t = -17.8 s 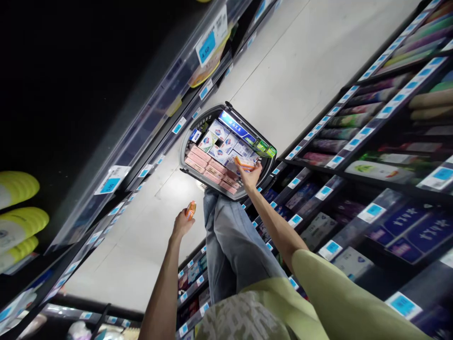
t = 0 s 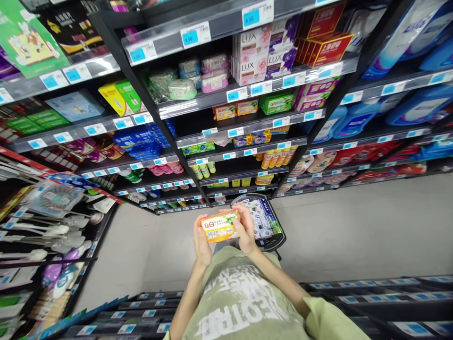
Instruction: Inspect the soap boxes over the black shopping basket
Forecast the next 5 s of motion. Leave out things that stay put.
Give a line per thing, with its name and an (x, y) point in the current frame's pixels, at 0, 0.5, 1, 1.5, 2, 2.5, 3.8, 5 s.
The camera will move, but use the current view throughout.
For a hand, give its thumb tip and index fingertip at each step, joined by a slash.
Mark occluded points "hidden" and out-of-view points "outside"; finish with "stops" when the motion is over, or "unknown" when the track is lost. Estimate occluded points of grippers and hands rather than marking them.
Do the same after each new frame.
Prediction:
left hand: (199, 227)/(206, 217) (197, 224)/(206, 217) (195, 221)/(205, 217) (194, 224)/(204, 219) (198, 224)/(203, 214) (221, 248)/(212, 219) (216, 243)/(214, 232) (217, 243)/(207, 221)
right hand: (234, 219)/(233, 210) (230, 226)/(232, 213) (227, 249)/(225, 219) (225, 245)/(223, 219) (227, 245)/(228, 217) (228, 244)/(230, 216) (227, 243)/(228, 216) (223, 242)/(227, 208)

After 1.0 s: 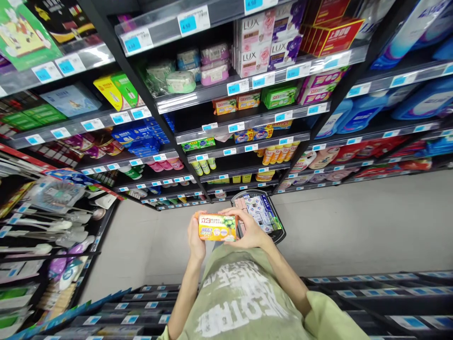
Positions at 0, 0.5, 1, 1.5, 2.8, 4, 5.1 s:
orange soap box: (217, 228) (218, 228) (222, 227) (222, 227) (221, 225) (217, 226) (225, 221)
left hand: (194, 217)/(205, 214) (193, 221)/(204, 216) (197, 221)/(202, 211) (220, 245)/(211, 216) (215, 240)/(213, 228) (216, 240)/(206, 218) (223, 235)/(211, 213)
right hand: (226, 245)/(224, 216) (224, 241)/(222, 216) (226, 242)/(227, 214) (227, 240)/(229, 213) (226, 239)/(227, 212) (223, 238)/(227, 205) (220, 238)/(225, 207)

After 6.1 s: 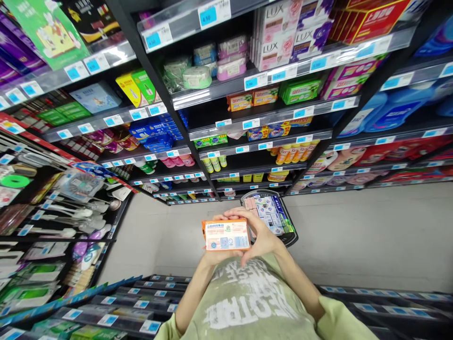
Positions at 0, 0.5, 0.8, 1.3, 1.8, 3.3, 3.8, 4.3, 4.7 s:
right hand: (244, 274)/(232, 214) (238, 251)/(232, 216) (237, 249)/(232, 216) (235, 249)/(230, 216) (235, 251)/(230, 216) (235, 249)/(230, 217) (234, 246)/(229, 217) (237, 241)/(230, 213) (237, 240)/(229, 210)

